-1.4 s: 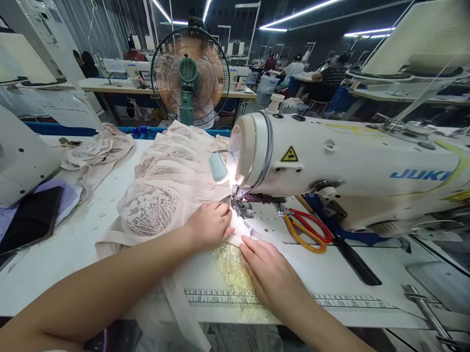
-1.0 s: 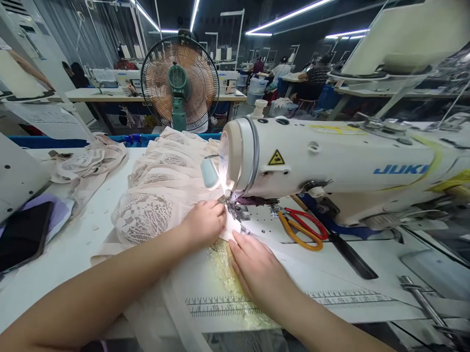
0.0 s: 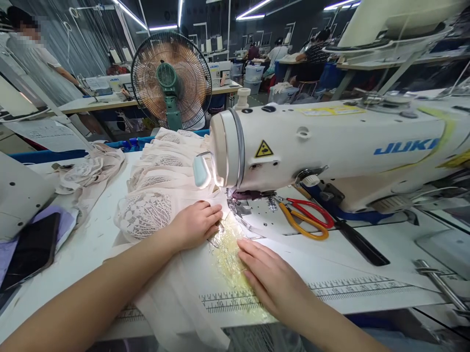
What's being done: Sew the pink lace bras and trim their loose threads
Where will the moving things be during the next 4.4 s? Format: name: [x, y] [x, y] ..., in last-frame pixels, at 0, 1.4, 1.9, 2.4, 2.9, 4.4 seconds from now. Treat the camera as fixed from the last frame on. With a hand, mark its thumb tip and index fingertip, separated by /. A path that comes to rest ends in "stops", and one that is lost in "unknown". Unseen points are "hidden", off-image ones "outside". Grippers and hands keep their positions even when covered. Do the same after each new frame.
pink lace bra piece: [176, 311] [169, 308] [163, 287] [166, 279] [167, 283] [174, 268]
left hand: [218, 227]/[222, 215] [160, 229]/[159, 238] [202, 213]/[206, 213] [220, 212]/[221, 209] [225, 231]/[226, 215] [216, 232]/[227, 226]
right hand: [248, 269]/[235, 255] [289, 238]/[279, 239] [218, 249]/[213, 241] [213, 250]/[215, 226] [236, 261]/[231, 243] [234, 251]/[232, 232]

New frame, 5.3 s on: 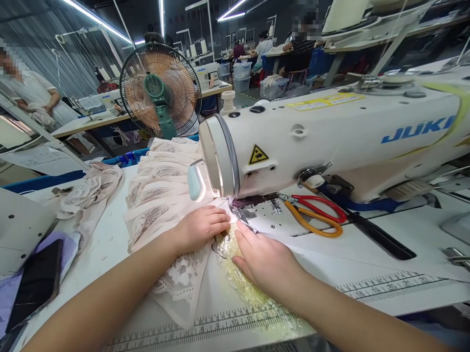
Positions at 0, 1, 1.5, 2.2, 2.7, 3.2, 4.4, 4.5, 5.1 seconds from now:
pink lace bra piece: [182, 269] [173, 251] [158, 212] stops
pink lace bra piece: hidden hidden outside [173, 282] [156, 258] [160, 246] [159, 232] [159, 235] [155, 238]
pink lace bra piece: hidden hidden hidden outside [183, 341] stops
left hand: [225, 231]/[234, 230] [182, 296]/[178, 268] outside [152, 278]/[162, 248] [212, 255]/[225, 251] [238, 243]/[233, 229] [232, 229]/[229, 225] [235, 234]/[231, 238] [228, 252]/[238, 244]

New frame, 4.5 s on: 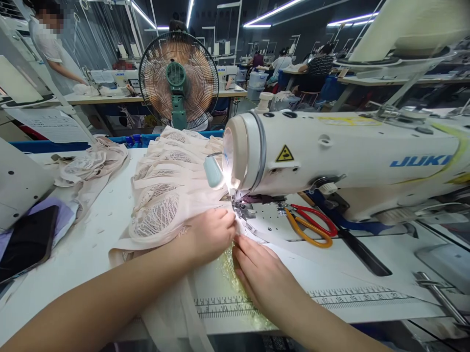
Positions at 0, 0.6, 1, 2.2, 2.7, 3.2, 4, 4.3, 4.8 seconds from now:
pink lace bra piece: [170, 318] [170, 318] [170, 318] [176, 283] [191, 341] [158, 271] [165, 276] [162, 279] [167, 281]
left hand: [234, 228]/[229, 232] [226, 243]/[236, 238] [226, 234]/[234, 228] [162, 244]/[179, 228] [152, 240]/[164, 240] [151, 223]/[145, 225] [222, 204]/[221, 202] [228, 244]/[231, 226] [231, 235]/[230, 220]
right hand: [241, 264]/[232, 249] [245, 271]/[232, 262] [246, 270]/[231, 262] [192, 330]/[185, 324] [278, 307]/[276, 311] [237, 257]/[227, 249] [223, 255]/[212, 242] [234, 264]/[223, 253] [250, 267]/[239, 247]

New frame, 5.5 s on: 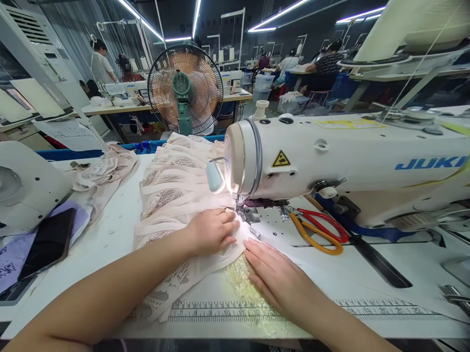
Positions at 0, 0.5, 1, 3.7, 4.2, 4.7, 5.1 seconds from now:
pink lace bra piece: [173, 278] [173, 271] [166, 246] [174, 260] [133, 305] outside outside
red and orange handled scissors: [316, 228] [316, 228] [316, 228] hidden [205, 254] outside outside
left hand: [236, 241]/[239, 225] [233, 234]/[237, 218] [235, 247]/[240, 240] [210, 220]/[214, 221] unknown
right hand: [254, 271]/[243, 252] [250, 266]/[239, 245] [245, 261]/[238, 240] unknown

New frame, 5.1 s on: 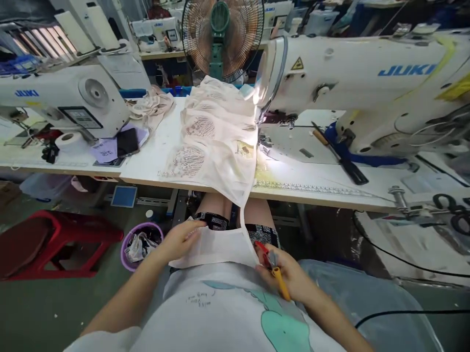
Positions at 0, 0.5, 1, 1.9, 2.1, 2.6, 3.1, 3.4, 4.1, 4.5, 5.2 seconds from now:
pink lace bra piece: [213, 248] [218, 248] [215, 243] [250, 226] [250, 225] [246, 227] [245, 226] [245, 224] [240, 226] [257, 217] [260, 223]
red and orange handled scissors: [272, 266] [280, 244] [267, 231] [279, 232] [276, 229] [272, 232] [281, 236] [275, 236] [271, 239] [297, 230] [297, 229]
left hand: [197, 232]/[207, 229] [237, 233]/[236, 245] [235, 231]/[234, 243] [252, 216]/[251, 218] [252, 216]/[250, 217] [255, 218]/[249, 224] [238, 214]/[233, 222] [242, 223]/[247, 210] [246, 216]/[239, 221] [256, 205]/[254, 208] [263, 209]/[258, 215]
right hand: [255, 262]/[270, 266] [275, 258]/[275, 254] [258, 243]/[275, 237] [263, 226]/[269, 229] [260, 222]/[267, 228] [259, 226]/[262, 227] [265, 227]/[272, 231] [264, 230]/[267, 230] [252, 234]/[261, 233] [272, 219]/[273, 219] [272, 220]/[276, 226]

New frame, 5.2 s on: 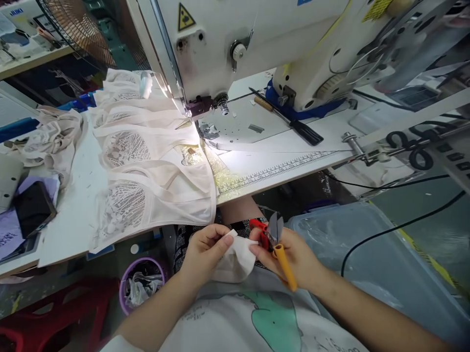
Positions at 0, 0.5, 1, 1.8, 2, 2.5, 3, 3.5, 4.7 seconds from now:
pink lace bra piece: [137, 202] [137, 202] [137, 202] [137, 202] [137, 202] [83, 201] [89, 198] stops
pink lace bra piece: [236, 257] [250, 259] [252, 259] [257, 260] [243, 274] [203, 265] [204, 246] [191, 233] [192, 225]
red and orange handled scissors: [277, 246] [297, 259] [302, 259] [297, 241] [281, 238] [257, 247] [248, 206] [207, 198] [209, 223]
left hand: [233, 238]/[232, 242] [256, 241]/[250, 250] [256, 241]/[249, 249] [258, 243]/[257, 249] [257, 244]/[257, 236] [153, 201]/[152, 194] [195, 248]/[200, 239] [173, 232]/[180, 237] [184, 238]/[188, 222]
right hand: [248, 248]/[255, 250] [300, 288]/[311, 269] [297, 283]/[324, 270] [272, 256]/[277, 241] [251, 249]/[263, 247] [231, 254]/[236, 257] [219, 215]/[228, 218] [212, 202]/[217, 203] [210, 207]/[207, 215]

